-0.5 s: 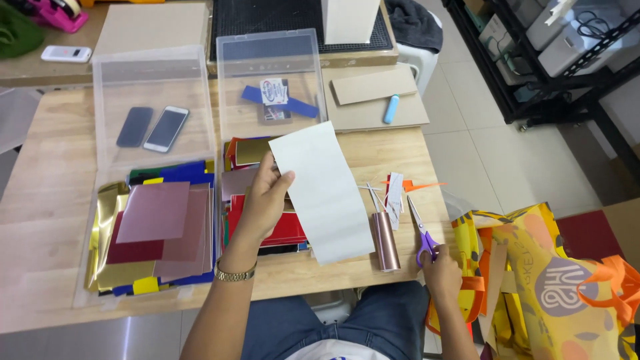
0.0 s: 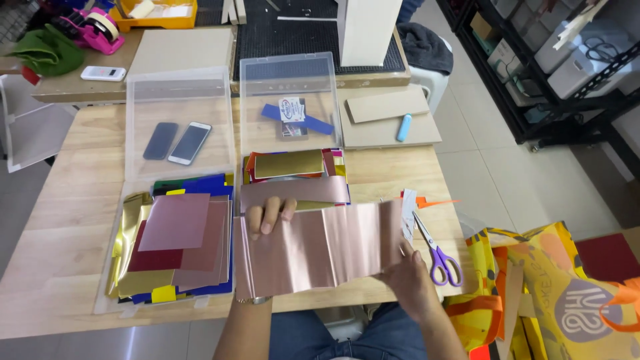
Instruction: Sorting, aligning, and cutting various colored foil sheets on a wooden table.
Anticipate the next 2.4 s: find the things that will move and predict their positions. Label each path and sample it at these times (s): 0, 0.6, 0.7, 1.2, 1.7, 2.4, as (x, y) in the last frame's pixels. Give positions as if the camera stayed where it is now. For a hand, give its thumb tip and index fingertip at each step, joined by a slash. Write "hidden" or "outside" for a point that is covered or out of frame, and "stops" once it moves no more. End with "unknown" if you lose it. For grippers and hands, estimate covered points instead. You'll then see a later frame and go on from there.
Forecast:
rose-gold foil sheet with white backing: (318, 248) (308, 274) (308, 277) (344, 267) (318, 261) (333, 240)
purple-handled scissors: (436, 253) (436, 253) (436, 253) (434, 245) (436, 252) (395, 289)
left hand: (248, 228)/(253, 237) (252, 265)/(261, 265) (255, 263)/(258, 261) (337, 259)/(339, 237) (322, 242)/(317, 228) (338, 220)/(334, 222)
right hand: (413, 252)/(390, 231) (356, 263)/(359, 242) (358, 269)/(358, 249) (428, 259)/(427, 249) (444, 269)/(448, 254) (405, 340)/(391, 288)

